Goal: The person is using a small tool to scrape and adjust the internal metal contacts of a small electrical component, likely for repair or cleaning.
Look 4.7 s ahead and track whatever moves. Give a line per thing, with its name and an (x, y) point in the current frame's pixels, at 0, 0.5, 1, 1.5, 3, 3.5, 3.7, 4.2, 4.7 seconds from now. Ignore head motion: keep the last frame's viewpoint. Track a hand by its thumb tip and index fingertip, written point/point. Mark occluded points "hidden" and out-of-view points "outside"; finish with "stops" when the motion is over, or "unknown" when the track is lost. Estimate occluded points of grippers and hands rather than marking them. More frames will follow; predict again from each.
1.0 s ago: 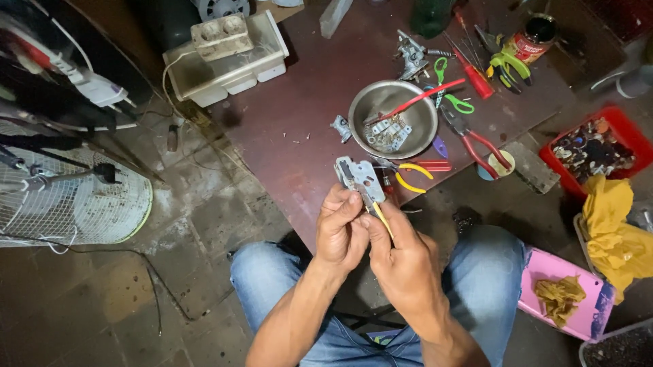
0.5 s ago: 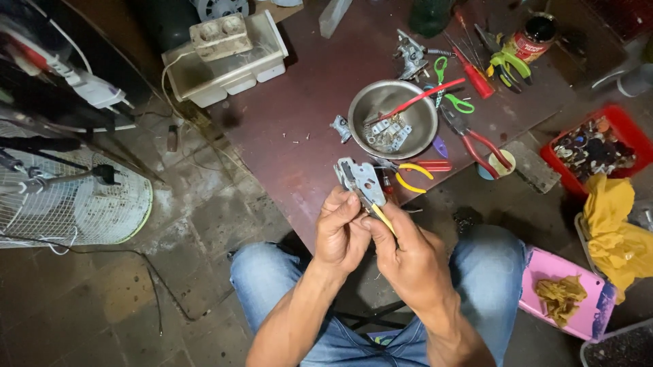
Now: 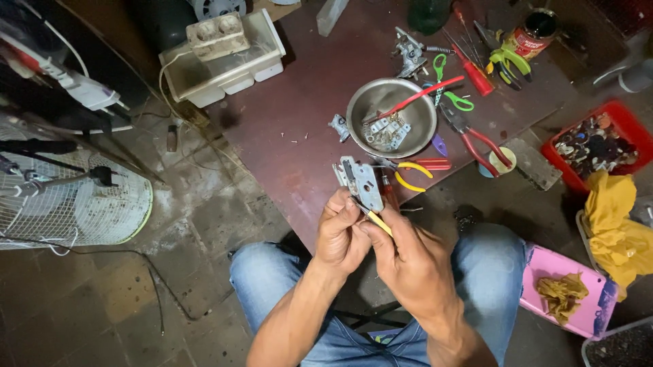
small grey metal electrical component: (363, 185) (362, 189) (361, 194) (365, 190) (387, 215) (396, 192) stops
small yellow-handled scraping tool: (375, 219) (374, 224) (380, 229) (379, 227) (398, 234) (410, 234) (412, 230) (409, 227) (406, 224)
left hand: (356, 204)/(356, 201) (355, 208)/(357, 207) (358, 211)/(357, 205) (360, 210)/(361, 208) (377, 221)/(366, 216) (379, 208)/(375, 206) (381, 207)/(376, 205) (379, 207)/(376, 210) (377, 206)/(375, 212)
right hand: (371, 227)/(375, 206) (369, 231)/(375, 210) (372, 233)/(379, 213) (372, 233)/(382, 212) (387, 238)/(393, 226) (393, 238)/(400, 216) (397, 231)/(404, 211) (398, 225)/(400, 206) (396, 226)/(399, 207)

